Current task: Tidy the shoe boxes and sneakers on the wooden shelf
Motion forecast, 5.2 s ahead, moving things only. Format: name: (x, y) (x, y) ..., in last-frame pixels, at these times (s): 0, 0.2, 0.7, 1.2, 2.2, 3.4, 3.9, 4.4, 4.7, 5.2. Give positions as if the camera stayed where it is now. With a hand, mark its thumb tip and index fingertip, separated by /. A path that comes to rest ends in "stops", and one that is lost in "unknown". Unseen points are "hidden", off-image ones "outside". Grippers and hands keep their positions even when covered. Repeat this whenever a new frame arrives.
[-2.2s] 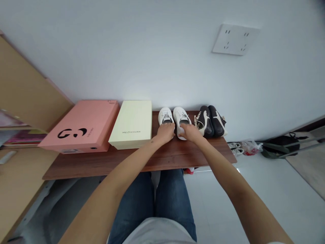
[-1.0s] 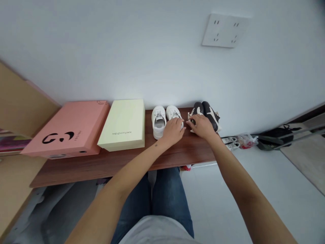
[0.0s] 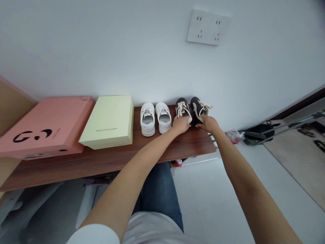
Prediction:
pink shoe box: (48, 127) (48, 127) (48, 127) (48, 127) (48, 127) (48, 127) (48, 127) (42, 124) (31, 123) (57, 128)
black sneaker with cream laces: (200, 110) (197, 110) (195, 112) (195, 111) (195, 116) stops
right hand: (197, 125)/(200, 122) (197, 126)/(199, 122) (196, 128)/(197, 123) (193, 122)/(194, 118) (145, 168)/(142, 161) (127, 136)/(129, 136) (50, 154)/(58, 143) (50, 152)/(60, 154) (75, 186)/(81, 188) (123, 171)/(123, 173)

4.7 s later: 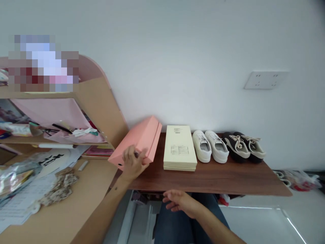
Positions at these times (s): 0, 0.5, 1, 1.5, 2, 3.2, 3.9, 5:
pink shoe box: (137, 141) (143, 145) stops
white sneaker: (217, 146) (217, 146) (217, 146) (222, 142) (221, 149) stops
black sneaker with cream laces: (253, 148) (253, 148) (253, 148) (253, 148) (253, 148) (252, 143) (244, 146) (244, 146)
left hand: (145, 161)/(144, 149) (152, 168)/(160, 163) (185, 161)/(184, 148) (206, 146)/(205, 147) (205, 152)/(200, 148) (253, 170)/(240, 154) (168, 197)/(170, 189) unknown
right hand: (168, 195)/(165, 198) (200, 192)/(194, 193) (226, 161)/(226, 156) (228, 150)/(227, 151) (251, 158)/(255, 155) (266, 157)/(273, 159) (174, 168)/(174, 154) (151, 151)/(157, 144)

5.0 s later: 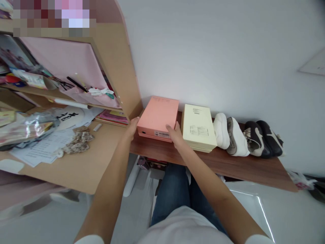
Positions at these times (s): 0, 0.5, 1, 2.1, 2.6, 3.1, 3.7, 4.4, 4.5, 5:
pink shoe box: (158, 118) (158, 118) (158, 117) (157, 113) (163, 114) (162, 111) (155, 117) (156, 117) stops
right hand: (167, 124)/(172, 119) (167, 121)/(173, 121) (165, 123)/(172, 125) (160, 113)/(167, 109) (170, 116)/(172, 110) (176, 119)/(177, 112) (167, 127)/(166, 124) (167, 127)/(171, 125) (167, 128)/(173, 123) (213, 134)/(215, 128)

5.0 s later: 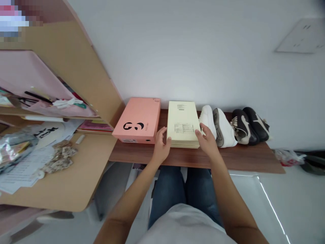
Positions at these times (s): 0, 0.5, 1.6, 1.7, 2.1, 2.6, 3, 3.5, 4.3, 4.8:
left hand: (168, 137)/(165, 128) (164, 135)/(167, 133) (174, 133)/(167, 127) (172, 133)/(170, 127) (160, 137)/(166, 134) (170, 137)/(171, 136) (167, 134)/(164, 130) (166, 133)/(164, 130) (164, 132)/(158, 130) (202, 153)/(198, 142)

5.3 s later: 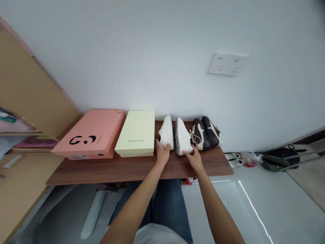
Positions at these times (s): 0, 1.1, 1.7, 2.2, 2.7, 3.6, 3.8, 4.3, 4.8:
white sneaker: (183, 138) (182, 129) (181, 130) stops
left hand: (168, 145)/(158, 139) (174, 145)/(174, 138) (174, 144)/(174, 139) (173, 145)/(174, 140) (191, 146)/(191, 137) (208, 148)/(207, 144) (208, 147)/(207, 143) (205, 146)/(205, 142) (191, 142)/(191, 134)
right hand: (185, 151)/(190, 145) (180, 145)/(182, 140) (179, 147)/(180, 142) (179, 147)/(179, 141) (202, 137)/(202, 134) (212, 142)/(213, 139) (211, 142)/(213, 140) (209, 144)/(211, 141) (208, 143)/(207, 140)

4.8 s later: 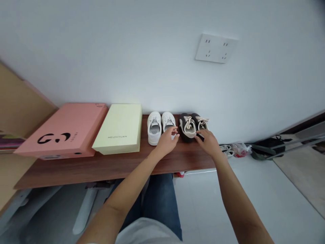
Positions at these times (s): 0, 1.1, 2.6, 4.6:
pink shoe box: (65, 130) (65, 130) (63, 143) (69, 131)
left hand: (177, 137)/(178, 128) (54, 161)/(55, 163) (45, 185)/(39, 176) (86, 152)/(74, 141)
right hand: (196, 137)/(195, 134) (107, 215)/(104, 211) (73, 190)/(81, 164) unknown

